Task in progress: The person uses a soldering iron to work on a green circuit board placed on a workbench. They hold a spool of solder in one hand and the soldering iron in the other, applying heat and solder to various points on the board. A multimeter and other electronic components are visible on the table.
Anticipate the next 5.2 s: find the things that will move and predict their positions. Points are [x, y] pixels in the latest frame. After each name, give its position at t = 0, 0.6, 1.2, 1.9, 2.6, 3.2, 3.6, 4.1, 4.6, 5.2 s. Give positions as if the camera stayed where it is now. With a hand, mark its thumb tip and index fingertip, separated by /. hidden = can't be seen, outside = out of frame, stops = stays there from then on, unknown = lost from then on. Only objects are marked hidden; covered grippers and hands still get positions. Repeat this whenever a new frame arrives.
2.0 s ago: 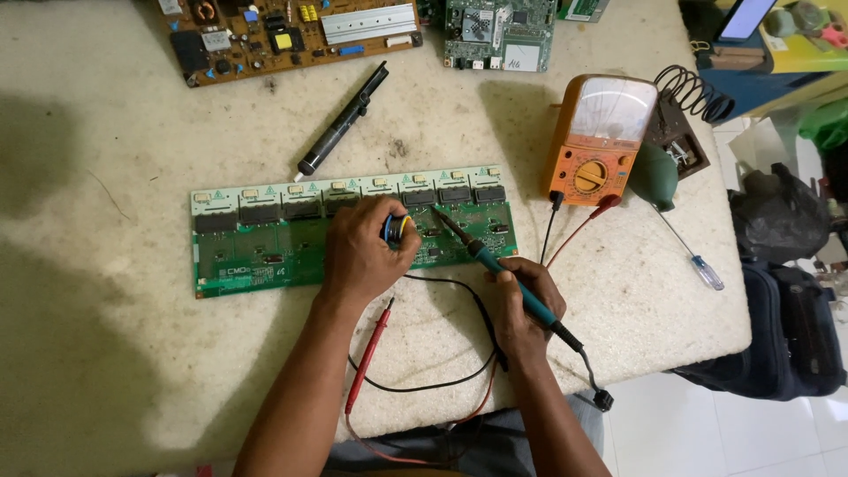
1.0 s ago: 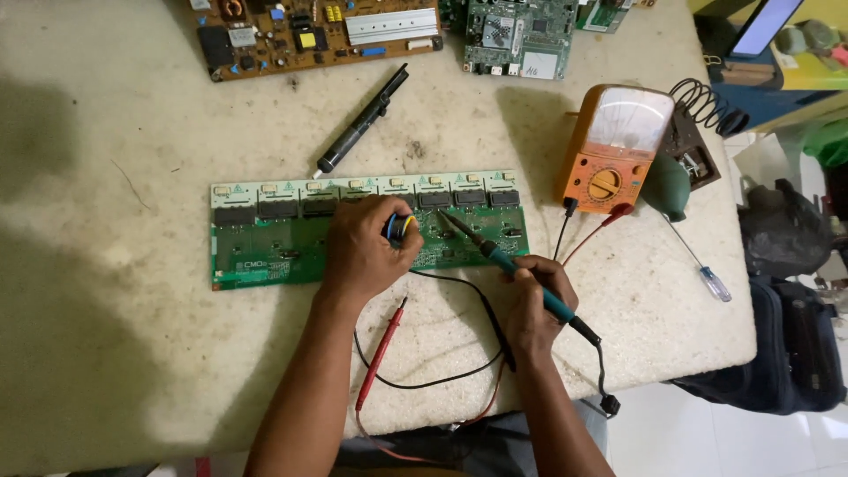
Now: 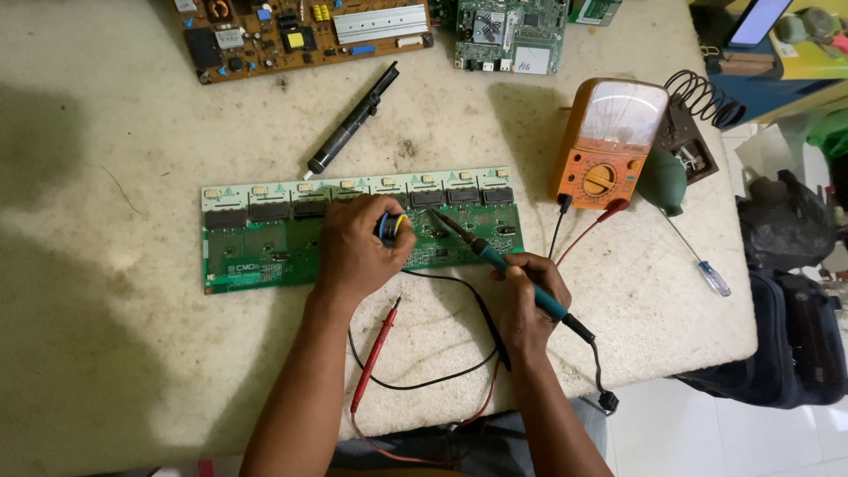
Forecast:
blue and yellow solder spool: [390, 227] [387, 227] [384, 228] [375, 226] [376, 226] [364, 205] [312, 197] [346, 209] [360, 208] [389, 229]
long green circuit board: [362, 229] [362, 229] [362, 229] [362, 229] [362, 229] [362, 229] [365, 228] [364, 229] [386, 229] [387, 228]
left hand: [404, 222]/[401, 218] [400, 223]/[396, 220] [397, 221]/[395, 218] [387, 222]/[383, 221] [385, 219]/[384, 219] [367, 196]/[363, 193] [314, 188]/[306, 183] [349, 201]/[345, 195] [361, 200]/[356, 195] [401, 225]/[396, 222]
right hand: [510, 269]/[505, 258] [505, 267]/[500, 258] [508, 267]/[503, 257] [499, 261]/[495, 253] [500, 258]/[497, 252] [536, 269]/[533, 258] [534, 267]/[534, 255] [533, 265]/[532, 255] [537, 268]/[535, 259] [518, 265]/[515, 255]

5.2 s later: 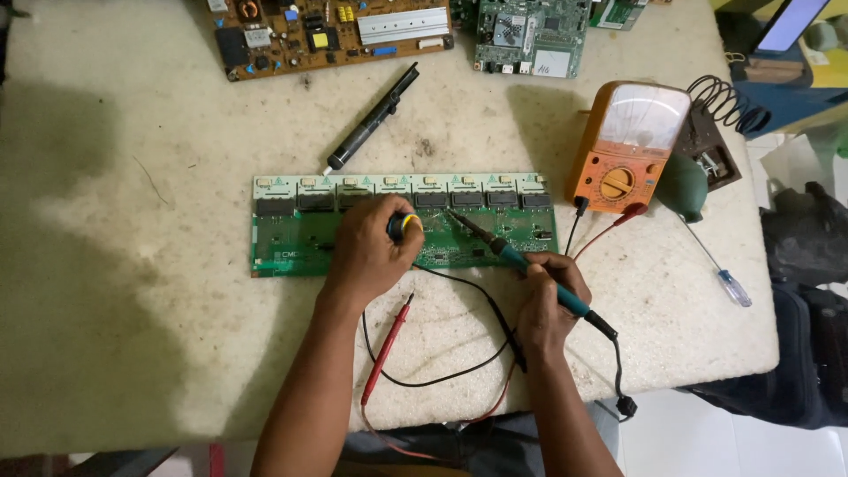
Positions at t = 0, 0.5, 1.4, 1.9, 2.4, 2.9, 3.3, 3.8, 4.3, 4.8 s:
teal soldering iron: [535, 274] [532, 275] [530, 275] [529, 272] [525, 270] [524, 268] [525, 270] [519, 268] stops
blue and yellow solder spool: [404, 227] [406, 226] [409, 225] [395, 223] [397, 222] [396, 223] [394, 223] [388, 223] [388, 222] [379, 221]
left hand: [416, 223]/[411, 220] [417, 222]/[413, 219] [418, 219]/[415, 218] [408, 218]/[402, 216] [409, 218]/[403, 217] [409, 218]/[403, 217] [405, 218]/[401, 217] [400, 220]/[396, 218] [401, 220]/[397, 218] [389, 219]/[386, 216]
right hand: [531, 267]/[528, 257] [529, 265]/[525, 255] [525, 264]/[521, 256] [525, 264]/[521, 253] [518, 260]/[514, 253] [518, 258]/[515, 253] [521, 257]/[516, 250] [513, 258]/[509, 252] stops

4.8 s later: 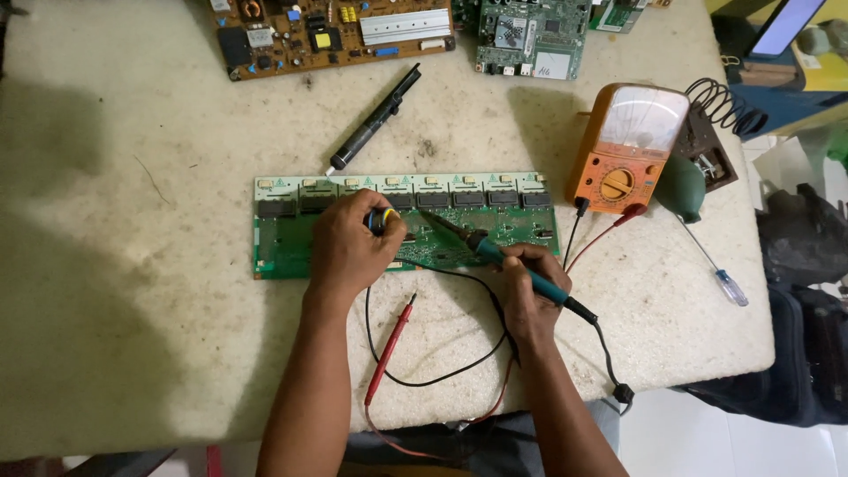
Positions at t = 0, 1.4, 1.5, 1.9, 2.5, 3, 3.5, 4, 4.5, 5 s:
teal soldering iron: [514, 268] [504, 242] [485, 252] [479, 253] [507, 243] [515, 263] [525, 266] [529, 265] [522, 261] [514, 260]
blue and yellow solder spool: [382, 221] [395, 249] [401, 261] [392, 267] [331, 226] [327, 229] [305, 219] [369, 239] stops
left hand: [392, 220]/[389, 216] [404, 239]/[416, 235] [410, 252]/[418, 244] [402, 270]/[403, 246] [346, 222]/[357, 219] [351, 214]/[341, 211] [321, 198]/[311, 200] [390, 224]/[376, 222] [389, 223]/[376, 221] [383, 219]/[374, 224]
right hand: [509, 258]/[506, 250] [481, 249]/[491, 225] [440, 270]/[467, 233] [443, 279]/[471, 249] [464, 265]/[503, 235] [508, 247]/[507, 241] [516, 252]/[514, 247] [517, 249]/[512, 244] [509, 244]/[506, 241] [507, 248]/[500, 247]

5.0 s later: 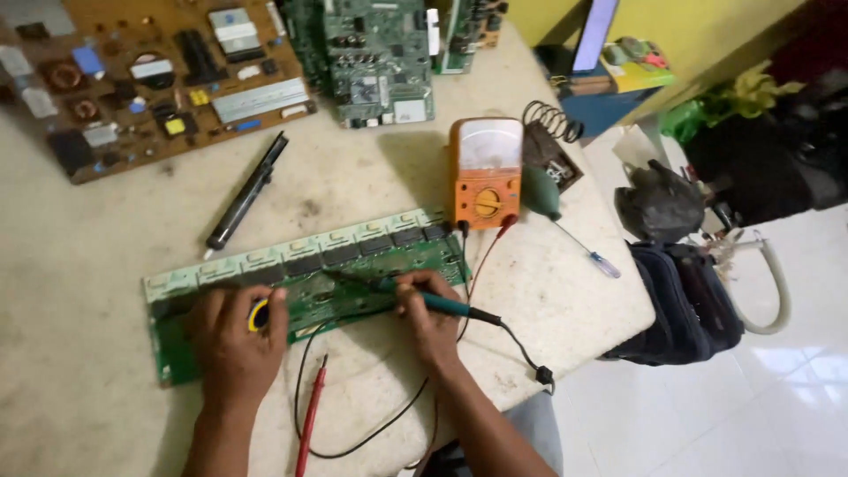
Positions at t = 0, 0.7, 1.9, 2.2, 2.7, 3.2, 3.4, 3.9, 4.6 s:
teal soldering iron: [415, 295] [416, 299] [409, 300] [408, 301] [403, 301] [402, 300] [400, 300] [391, 304] [390, 304]
blue and yellow solder spool: [260, 315] [255, 314] [253, 315] [246, 315] [248, 315] [248, 315] [247, 314] [236, 318] [238, 317]
left hand: [276, 290]/[268, 298] [271, 292]/[260, 295] [270, 295]/[259, 298] [265, 296]/[254, 299] [264, 295]/[254, 300] [263, 296]/[253, 301] [262, 294]/[254, 298] [251, 298]/[241, 302] [253, 296]/[244, 300]
right hand: [405, 286]/[399, 287] [399, 287]/[395, 281] [390, 286]/[387, 283] [390, 290]/[384, 285] [381, 291]/[379, 285] [381, 289]/[378, 285] [382, 289]/[379, 285] [374, 294]/[369, 289] [369, 294]/[367, 289]

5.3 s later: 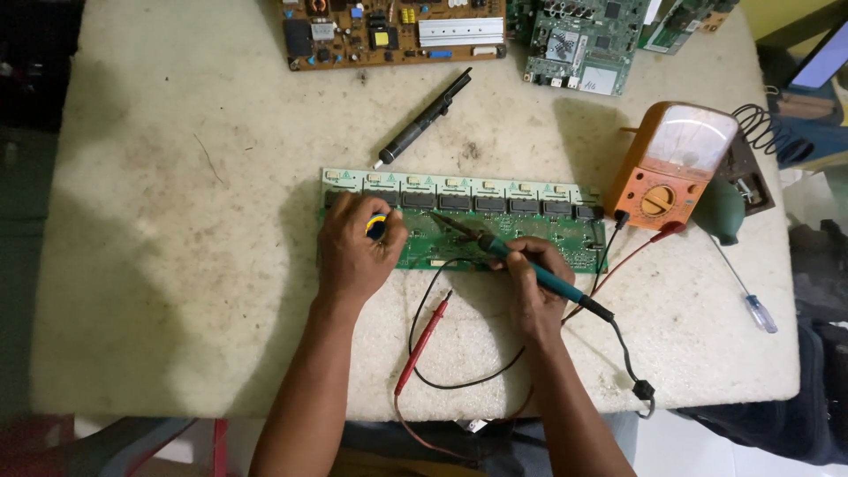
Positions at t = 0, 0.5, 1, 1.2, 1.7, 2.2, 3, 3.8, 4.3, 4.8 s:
teal soldering iron: [525, 265] [521, 265] [523, 265] [518, 265] [509, 263] [516, 264] [503, 263] [505, 263] [493, 261] [491, 262]
blue and yellow solder spool: [376, 228] [376, 227] [370, 225] [366, 225] [366, 224] [359, 224] [359, 224] [348, 223] stops
left hand: [394, 213]/[385, 215] [397, 214]/[386, 216] [386, 212]/[380, 215] [381, 212]/[375, 216] [384, 212]/[374, 214] [377, 211]/[369, 213] [375, 209]/[367, 214] [367, 211]/[358, 213] stops
right hand: [512, 250]/[507, 244] [507, 248]/[503, 243] [509, 249]/[505, 243] [503, 251]/[500, 246] [493, 252]/[489, 244] [499, 250]/[495, 243] [486, 250]/[484, 243] [486, 249]/[484, 243] [478, 248]/[474, 241] [477, 249]/[473, 242]

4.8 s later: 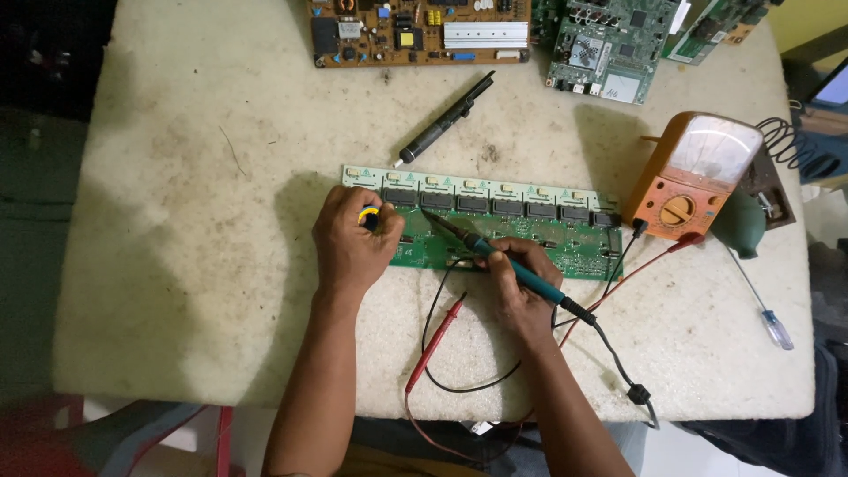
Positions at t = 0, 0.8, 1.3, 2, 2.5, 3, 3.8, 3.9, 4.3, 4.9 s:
teal soldering iron: [509, 265] [501, 263] [500, 263] [496, 261] [491, 259] [490, 261] [485, 260] [485, 260] [482, 263] [475, 260]
blue and yellow solder spool: [368, 219] [357, 216] [357, 216] [346, 214] [345, 214] [346, 215] [337, 213] [337, 212] [327, 212] [325, 211]
left hand: [386, 209]/[378, 211] [373, 207]/[366, 209] [375, 208]/[367, 209] [365, 205]/[357, 207] [364, 206]/[355, 208] [365, 208]/[357, 209] [354, 205]/[349, 205] [356, 205]/[349, 205] [347, 204]/[340, 205] [346, 204]/[337, 207]
right hand: [495, 251]/[491, 244] [487, 249]/[484, 240] [481, 249]/[482, 243] [480, 249]/[479, 244] [477, 247]/[476, 240] [475, 246]/[474, 239] [468, 251]/[469, 241] [464, 253]/[465, 244] [463, 257]/[463, 244] [455, 256]/[455, 239]

